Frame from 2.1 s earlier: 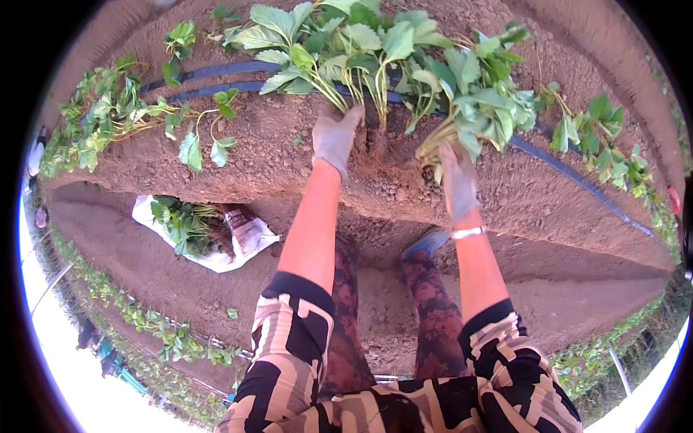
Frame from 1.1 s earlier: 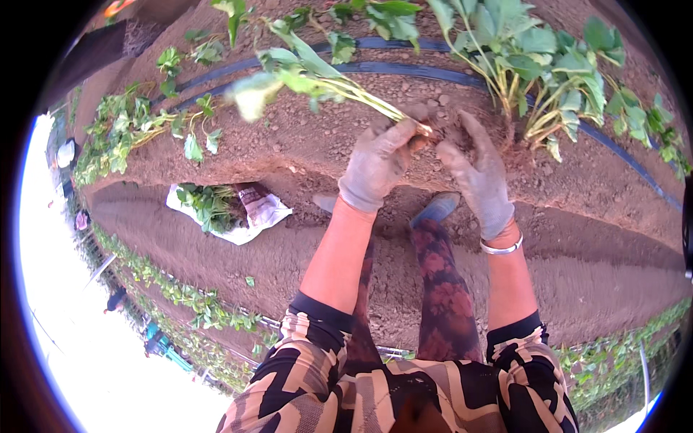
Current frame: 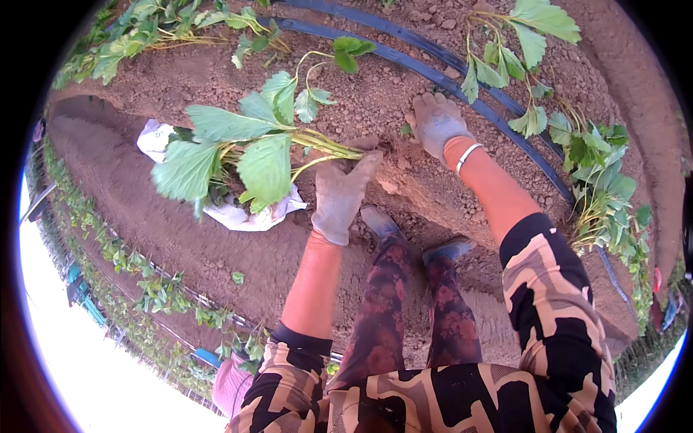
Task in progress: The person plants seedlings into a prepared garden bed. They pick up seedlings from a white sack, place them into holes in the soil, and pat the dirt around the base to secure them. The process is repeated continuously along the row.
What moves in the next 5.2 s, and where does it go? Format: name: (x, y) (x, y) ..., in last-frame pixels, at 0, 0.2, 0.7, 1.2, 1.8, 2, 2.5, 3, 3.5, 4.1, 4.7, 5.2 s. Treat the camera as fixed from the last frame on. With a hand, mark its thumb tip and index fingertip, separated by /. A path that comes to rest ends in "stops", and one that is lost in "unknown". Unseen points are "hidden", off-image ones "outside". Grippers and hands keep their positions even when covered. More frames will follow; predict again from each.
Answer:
bunch of leafy seedlings: (601, 208) (601, 208) (601, 208) (601, 208) (601, 208) (601, 208) (601, 208) (596, 207) (601, 222) stops
seedling with broad pale leaves: (271, 143) (272, 124) (359, 85) (396, 50) (363, 59) (378, 66) stops
slender long-stemmed seedling: hidden hidden hidden hidden hidden hidden hidden hidden (587, 266) (471, 206) (446, 154) (447, 123)
left hand: (374, 155)/(373, 143) (379, 139)/(378, 126) (416, 91)/(408, 84) (418, 100)/(408, 90) (377, 93)/(375, 73) (381, 98)/(364, 76) (505, 164)/(503, 149) (569, 222)/(561, 211) (528, 196)/(524, 185) (447, 167)/(446, 153) (457, 125)/(456, 115) (419, 127)/(433, 108)
right hand: (410, 114)/(420, 104) (412, 108)/(428, 111) (422, 114)/(431, 109) (423, 108)/(424, 91) (406, 102)/(406, 88) (405, 119)/(409, 98) (550, 238)/(558, 227) (563, 223)/(567, 213) (560, 235)/(557, 222) (466, 143)/(468, 126) (455, 131)/(462, 125) (485, 134)/(491, 119)

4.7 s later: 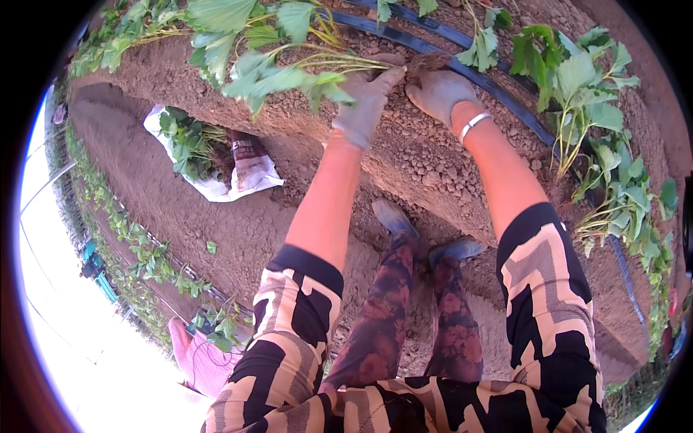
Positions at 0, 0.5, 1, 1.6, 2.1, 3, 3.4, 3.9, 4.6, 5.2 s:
slender long-stemmed seedling: (309, 74) (349, 59) (352, 81) (305, 70) stops
seedling with large green leaves: (577, 114) (577, 114) (577, 114) (577, 114) (577, 114) (577, 114) (577, 114) (568, 128) (431, 91) (357, 66)
white sack of seedlings: (212, 156) (212, 156) (212, 156) (212, 156) (212, 158) (297, 210) (305, 210) stops
left hand: (392, 71)/(394, 61) (376, 91)/(392, 70) (389, 88)/(386, 75) (257, 187)/(241, 178) (255, 181)/(237, 176) (373, 273)/(367, 272) (457, 239)/(454, 230) (546, 178)/(536, 168) (462, 160)/(463, 149) (427, 129)/(429, 119)
right hand: (407, 87)/(422, 83) (439, 83)/(444, 65) (429, 84)/(423, 67) (412, 137)/(409, 116) (472, 130)/(475, 107) (544, 223)/(544, 201) (581, 242)/(581, 225) (544, 192)/(541, 175) (510, 158)/(507, 153) (473, 123)/(474, 107)

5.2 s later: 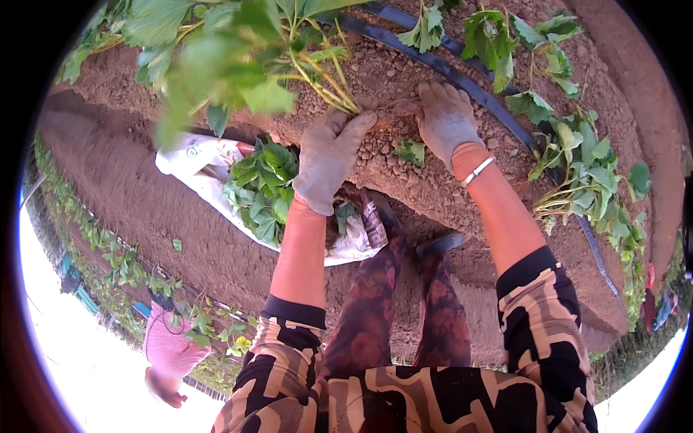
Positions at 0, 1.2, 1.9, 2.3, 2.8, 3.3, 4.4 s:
bunch of leafy seedlings: (585, 184) (585, 184) (585, 184) (585, 184) (577, 192) (620, 249) (626, 244)
seedling with large green leaves: (276, 65) (455, 105) (456, 112) stops
small leafy seedling: hidden hidden hidden (540, 145) (540, 145) (581, 228) (422, 139)
left hand: (365, 114)/(369, 103) (419, 103)/(418, 88) (391, 77)/(387, 45) (381, 93)/(378, 69) (520, 168)/(508, 152) (563, 235)/(565, 221) (450, 154)/(445, 134)
right hand: (422, 103)/(424, 87) (454, 137)/(467, 113) (466, 144)/(474, 126) (456, 120)/(460, 108) (544, 202)/(537, 190) (600, 259)/(599, 250) (476, 139)/(479, 127)

